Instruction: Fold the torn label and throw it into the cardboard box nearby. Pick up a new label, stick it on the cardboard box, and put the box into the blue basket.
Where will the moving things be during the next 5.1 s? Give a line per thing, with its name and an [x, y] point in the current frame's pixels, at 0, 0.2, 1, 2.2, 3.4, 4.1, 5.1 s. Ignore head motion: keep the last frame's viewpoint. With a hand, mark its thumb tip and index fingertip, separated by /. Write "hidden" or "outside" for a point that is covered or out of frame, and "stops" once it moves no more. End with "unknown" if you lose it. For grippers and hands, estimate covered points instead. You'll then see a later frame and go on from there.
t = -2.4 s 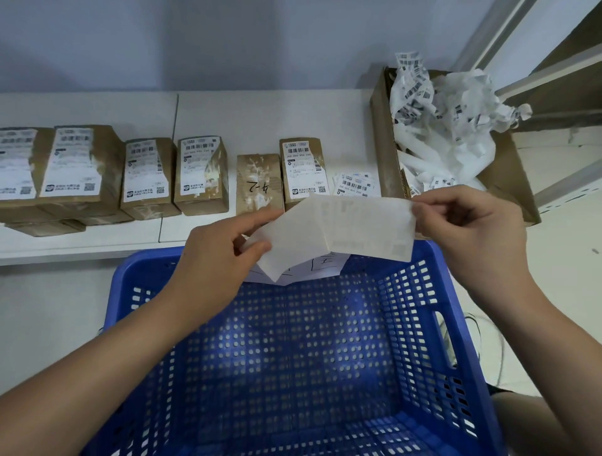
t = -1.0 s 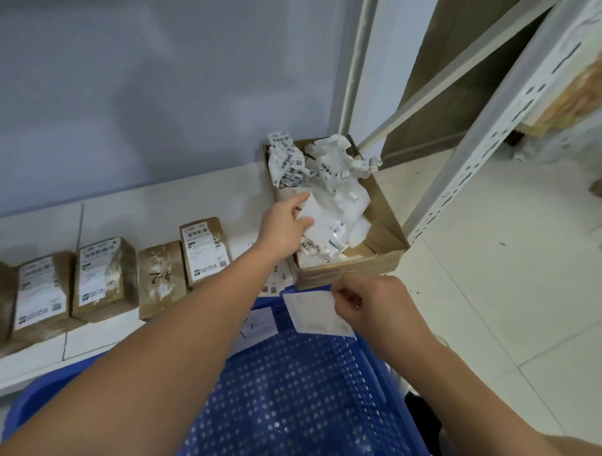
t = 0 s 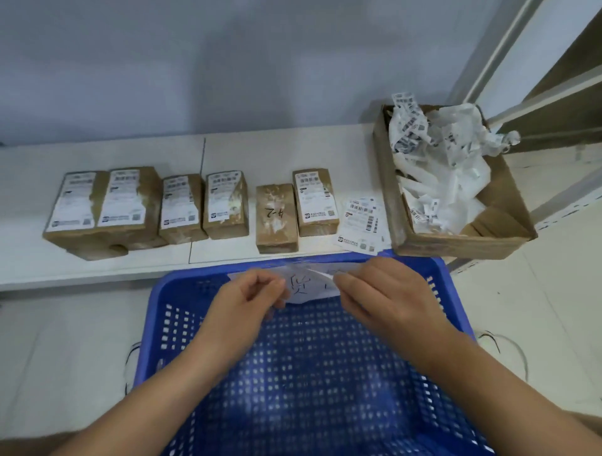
new shipping label: [315, 275] [292, 273] [297, 264] [330, 256] [348, 255] [343, 260] [305, 256]
small taped cardboard box marked 4-2: [277, 217] [277, 217] [277, 217] [277, 217] [281, 212] [273, 255] [286, 273]
left hand: [278, 280]/[287, 289] [275, 268]/[286, 273] [276, 258]/[278, 261] [265, 222]/[250, 210] [305, 221]/[254, 189] [245, 222]/[245, 206] [265, 256]/[253, 221]
right hand: [345, 280]/[343, 277] [324, 296]/[321, 289] [314, 296]/[309, 277] [349, 258]/[343, 238] [368, 258]/[364, 237] [365, 265]/[361, 244] [326, 263]/[324, 243]

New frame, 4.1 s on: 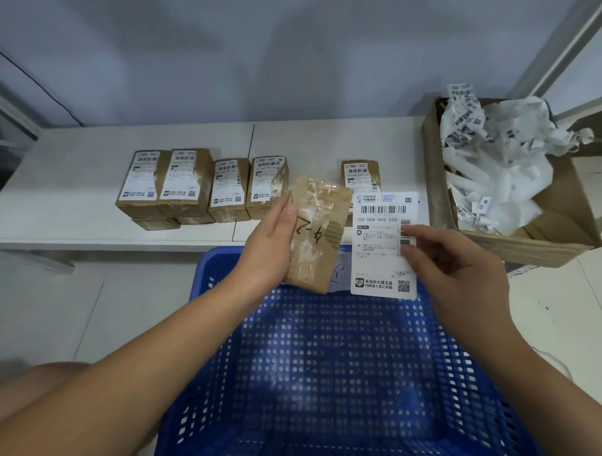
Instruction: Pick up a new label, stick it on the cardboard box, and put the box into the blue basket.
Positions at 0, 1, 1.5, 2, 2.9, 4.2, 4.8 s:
new shipping label: [384, 244] [346, 238] [343, 248] [346, 252] [352, 254] [359, 272] [364, 273]
small taped cardboard box marked 4-2: [315, 235] [312, 240] [323, 243] [333, 245] [347, 246] [356, 258] [366, 258]
left hand: [292, 201]/[292, 188] [309, 235]/[298, 202] [314, 242]/[302, 207] [319, 244]/[306, 209] [327, 249]/[316, 215] [343, 265]/[330, 220] [347, 266]/[341, 224]
right hand: [406, 252]/[404, 230] [366, 247]/[366, 227] [362, 255]/[361, 235] [363, 259]/[364, 239] [370, 258]/[369, 240] [367, 265]/[400, 269] [371, 259]/[387, 230]

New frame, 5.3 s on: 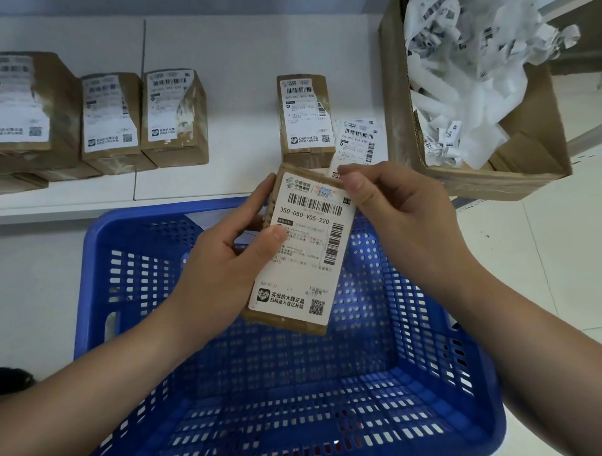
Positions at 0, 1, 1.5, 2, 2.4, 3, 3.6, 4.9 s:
new shipping label: [302, 248] [296, 244] [296, 197] [291, 203] [306, 222] [290, 199] [287, 199] [283, 223]
small taped cardboard box marked 4-2: [298, 250] [291, 245] [293, 201] [288, 205] [299, 223] [288, 203] [286, 203] [276, 225]
left hand: [282, 233]/[278, 171] [263, 231]/[253, 167] [302, 260]/[245, 130] [300, 267]/[235, 128] [301, 278]/[249, 146] [283, 247]/[228, 136] [287, 249]/[251, 144] [288, 269]/[240, 164]
right hand: [345, 181]/[338, 178] [294, 241]/[334, 153] [309, 239]/[339, 127] [319, 212]/[337, 129] [301, 233]/[344, 136] [308, 249]/[333, 132] [322, 262]/[341, 134] [319, 207]/[339, 171]

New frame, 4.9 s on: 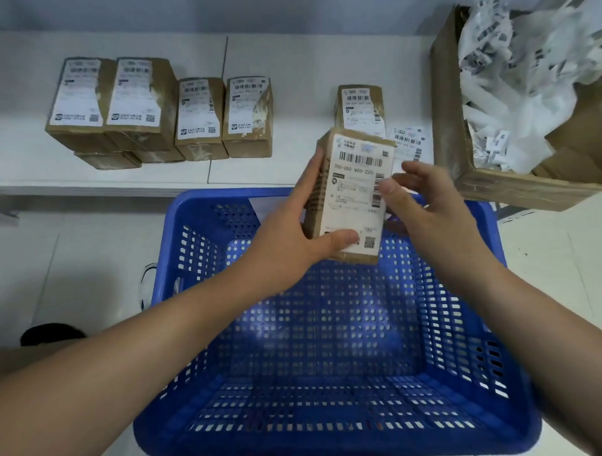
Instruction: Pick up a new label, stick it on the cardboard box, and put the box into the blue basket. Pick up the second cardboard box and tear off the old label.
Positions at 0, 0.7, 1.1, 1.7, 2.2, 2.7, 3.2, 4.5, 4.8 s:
new shipping label: [357, 195] [374, 266] [296, 264] [242, 256] [234, 261] stops
small taped cardboard box marked 4-2: [350, 196] [362, 279] [290, 272] [241, 262] [233, 263] stops
small cardboard box with red-edged sticker: [360, 111] [360, 111] [360, 111] [360, 111] [360, 111] [360, 111] [360, 111] [341, 124] [345, 223]
old torn shipping label: [361, 111] [361, 111] [361, 111] [361, 111] [361, 111] [361, 111] [361, 111] [343, 115] [342, 229]
left hand: [352, 238]/[322, 147] [317, 265]/[311, 202] [232, 206]/[236, 173] [227, 198]/[237, 178] [226, 196]/[236, 177] [229, 197]/[238, 177] [259, 211]/[260, 176] [369, 163]/[332, 91] [382, 289]/[331, 169]
right hand: [389, 183]/[399, 162] [346, 293]/[375, 243] [279, 293]/[300, 254] [225, 273]/[259, 255] [229, 262]/[256, 254] [262, 262]/[278, 243] [354, 264]/[360, 242] [419, 214]/[424, 188] [390, 274]/[405, 216]

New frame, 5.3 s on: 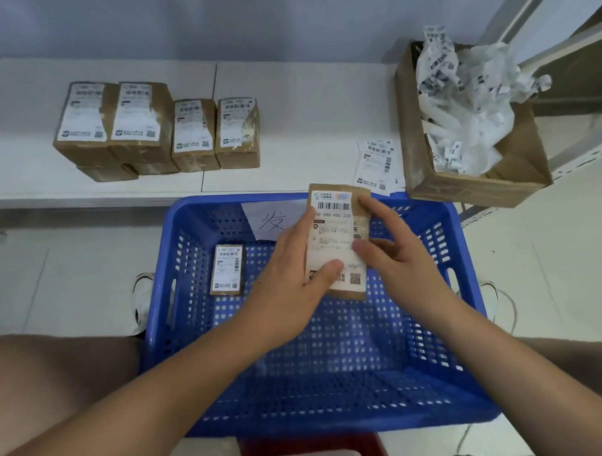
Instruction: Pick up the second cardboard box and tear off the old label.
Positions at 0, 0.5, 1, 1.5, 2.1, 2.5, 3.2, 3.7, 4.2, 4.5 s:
small cardboard box with red-edged sticker: [338, 242] [328, 207] [326, 208] [321, 199] [327, 200] [325, 195] [320, 193] [325, 187] [325, 180] [326, 175]
old torn shipping label: [335, 240] [330, 203] [338, 205] [336, 197] [343, 199] [341, 195] [335, 185] [342, 180] [343, 179] [343, 174]
left hand: [341, 259]/[312, 201] [316, 200]/[302, 149] [321, 216]/[308, 157] [325, 213]/[308, 152] [333, 216]/[321, 153] [331, 211]/[318, 149] [325, 204]/[304, 149] [343, 218]/[303, 152] [342, 226]/[311, 147] [338, 221]/[309, 142]
right hand: [357, 239]/[360, 196] [347, 214]/[349, 174] [332, 252]/[338, 201] [332, 247]/[334, 196] [339, 247]/[343, 193] [335, 243]/[344, 192] [344, 228]/[343, 232] [352, 225]/[349, 230] [357, 219]/[355, 222] [361, 213]/[358, 214]

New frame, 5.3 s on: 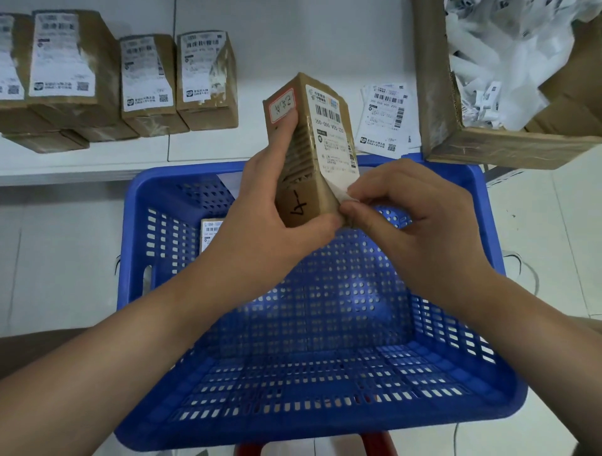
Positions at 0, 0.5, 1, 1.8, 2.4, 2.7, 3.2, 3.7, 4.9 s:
small cardboard box with red-edged sticker: [312, 150] [309, 149] [327, 137] [340, 144] [325, 149] [328, 152] [329, 155] [332, 158] [346, 190]
old torn shipping label: [332, 142] [328, 142] [346, 135] [360, 140] [340, 135] [343, 139] [344, 147] [352, 146] [371, 207]
left hand: [341, 217]/[295, 107] [331, 215]/[292, 102] [318, 192]/[305, 92] [330, 182]/[330, 93] [314, 172]/[309, 96] [316, 169]/[312, 96] [314, 181]/[311, 103] [316, 188]/[316, 111] [352, 239]/[367, 165]
right hand: [350, 203]/[352, 198] [346, 204]/[350, 199] [360, 186]/[362, 181] [370, 181]/[376, 177] [348, 205]/[352, 148] [361, 196]/[358, 138] [364, 202]/[356, 180] [375, 203]/[365, 182] [345, 218]/[356, 204]

